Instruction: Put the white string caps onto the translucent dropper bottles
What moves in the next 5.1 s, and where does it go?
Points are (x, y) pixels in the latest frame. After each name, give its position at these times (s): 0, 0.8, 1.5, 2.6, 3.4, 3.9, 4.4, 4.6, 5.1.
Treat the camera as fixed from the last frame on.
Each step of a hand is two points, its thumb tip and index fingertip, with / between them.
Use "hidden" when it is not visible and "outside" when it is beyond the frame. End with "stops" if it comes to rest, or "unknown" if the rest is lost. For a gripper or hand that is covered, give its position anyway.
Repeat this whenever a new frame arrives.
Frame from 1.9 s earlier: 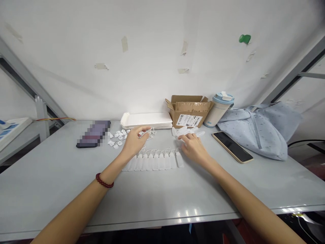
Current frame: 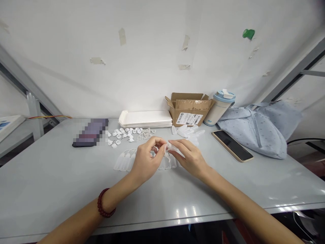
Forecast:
translucent dropper bottle: (172, 147) (170, 149) (169, 157) (111, 193) stops
white string cap: (166, 147) (163, 142) hidden (117, 175) (116, 179) stops
translucent dropper bottle: hidden hidden hidden hidden hidden (186, 137) (182, 134) stops
left hand: (165, 145)/(167, 147) (168, 144)/(167, 146) (170, 160)/(174, 147) (108, 197)/(119, 181) (117, 188)/(123, 173) (142, 139)/(149, 139) (142, 143)/(150, 142) (141, 142)/(151, 139) (137, 133)/(145, 129)
right hand: (172, 150)/(168, 142) (171, 153)/(166, 142) (169, 154)/(164, 146) (163, 156)/(162, 160) (171, 145)/(170, 148) (184, 137)/(180, 136) (174, 142)/(171, 134) stops

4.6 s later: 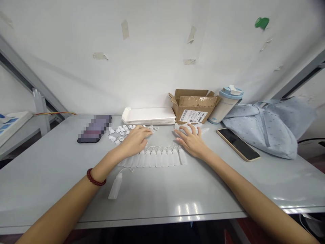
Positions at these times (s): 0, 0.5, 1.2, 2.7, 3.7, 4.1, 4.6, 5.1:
translucent dropper bottle: (185, 130) (185, 130) (188, 136) (169, 143) (170, 149) stops
white string cap: (151, 127) (147, 123) (151, 134) (158, 140) (161, 146) (161, 149) (165, 146) (171, 142)
left hand: (144, 139)/(154, 136) (140, 130)/(148, 126) (151, 135)/(152, 136) (157, 140)/(158, 140) (163, 146)/(163, 149) (164, 146)/(159, 154) (157, 132)/(164, 152) (168, 154)/(172, 148)
right hand: (178, 138)/(174, 131) (176, 138)/(173, 132) (181, 135)/(180, 132) (175, 147)/(177, 145) (170, 155)/(172, 152) (169, 156)/(167, 148) (170, 155)/(166, 145) (172, 150)/(168, 145)

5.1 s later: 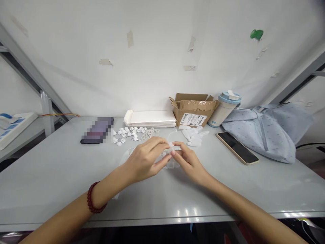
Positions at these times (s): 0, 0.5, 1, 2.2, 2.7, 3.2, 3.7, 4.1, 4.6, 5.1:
translucent dropper bottle: (170, 152) (167, 160) (135, 193) (123, 189) stops
white string cap: (171, 144) (168, 148) (139, 177) (127, 176) stops
left hand: (168, 156)/(172, 150) (166, 164)/(173, 152) (129, 198)/(139, 177) (118, 196)/(127, 177) (142, 146)/(146, 143) (146, 137)/(154, 136) (145, 138)/(152, 138) (149, 135)/(153, 130) (146, 128)/(149, 123) (148, 129)/(151, 126)
right hand: (172, 151)/(168, 147) (168, 156)/(163, 152) (163, 171)/(158, 168) (164, 169)/(159, 171) (170, 155)/(167, 157) (182, 138)/(178, 132) (180, 135)/(180, 129) (179, 137)/(179, 133) (178, 138)/(178, 135) (177, 140)/(178, 135)

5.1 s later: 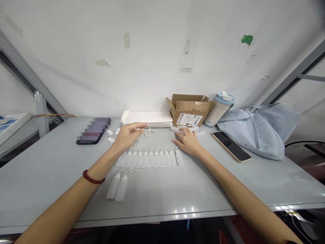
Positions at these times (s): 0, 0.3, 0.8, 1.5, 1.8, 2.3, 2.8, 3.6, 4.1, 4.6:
translucent dropper bottle: (176, 129) (175, 130) (181, 133) (182, 135) (181, 136) (172, 142) (167, 146) stops
white string cap: (148, 125) (149, 127) (150, 129) (151, 131) (151, 132) (156, 140) (162, 144) (158, 143) (162, 146) (162, 143)
left hand: (145, 129)/(148, 126) (146, 130)/(149, 127) (147, 131)/(150, 128) (149, 134)/(150, 130) (150, 134)/(148, 132) (157, 138)/(156, 136) (161, 143)/(162, 143) (163, 142)/(161, 146) (163, 145)/(164, 150) (161, 146)/(162, 149)
right hand: (174, 140)/(175, 135) (173, 140)/(174, 135) (179, 134)/(178, 133) (178, 135)/(178, 135) (177, 136)/(177, 137) (168, 143)/(165, 139) (164, 151)/(160, 142) (165, 151)/(161, 143) stops

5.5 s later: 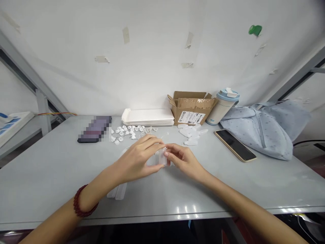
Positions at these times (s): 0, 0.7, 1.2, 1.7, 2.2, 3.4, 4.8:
translucent dropper bottle: (163, 157) (132, 196) (129, 192) stops
white string cap: (165, 147) (137, 175) (134, 176) (133, 175) (131, 177) stops
left hand: (162, 163)/(168, 151) (126, 204)/(138, 183) (122, 198)/(138, 187) (122, 199)/(137, 183) (133, 166)/(140, 159) (138, 136)/(146, 133) (139, 135)/(148, 125)
right hand: (164, 153)/(159, 149) (150, 197)/(145, 190) (150, 196)/(146, 191) (150, 197)/(145, 191) (152, 185)/(149, 184) (181, 138)/(179, 135) (185, 134)/(177, 130)

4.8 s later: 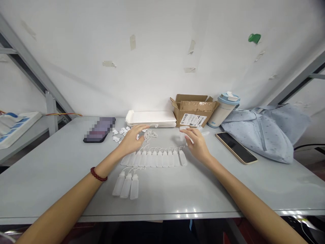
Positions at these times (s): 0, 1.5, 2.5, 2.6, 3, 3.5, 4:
translucent dropper bottle: (186, 134) (170, 142) (168, 150) (167, 151) stops
white string cap: (154, 126) (162, 145) (163, 151) (162, 151) (162, 147) (165, 146) (169, 143)
left hand: (142, 136)/(151, 127) (155, 149)/(167, 145) (163, 150)/(166, 146) (164, 150)/(165, 147) (165, 150)/(165, 150) (165, 151)/(165, 150) (169, 160)/(172, 146)
right hand: (187, 136)/(179, 132) (175, 145)/(172, 134) (168, 157)/(165, 143) (167, 158)/(165, 144) (166, 160)/(165, 149) (167, 157)/(165, 147) (171, 153)/(164, 144)

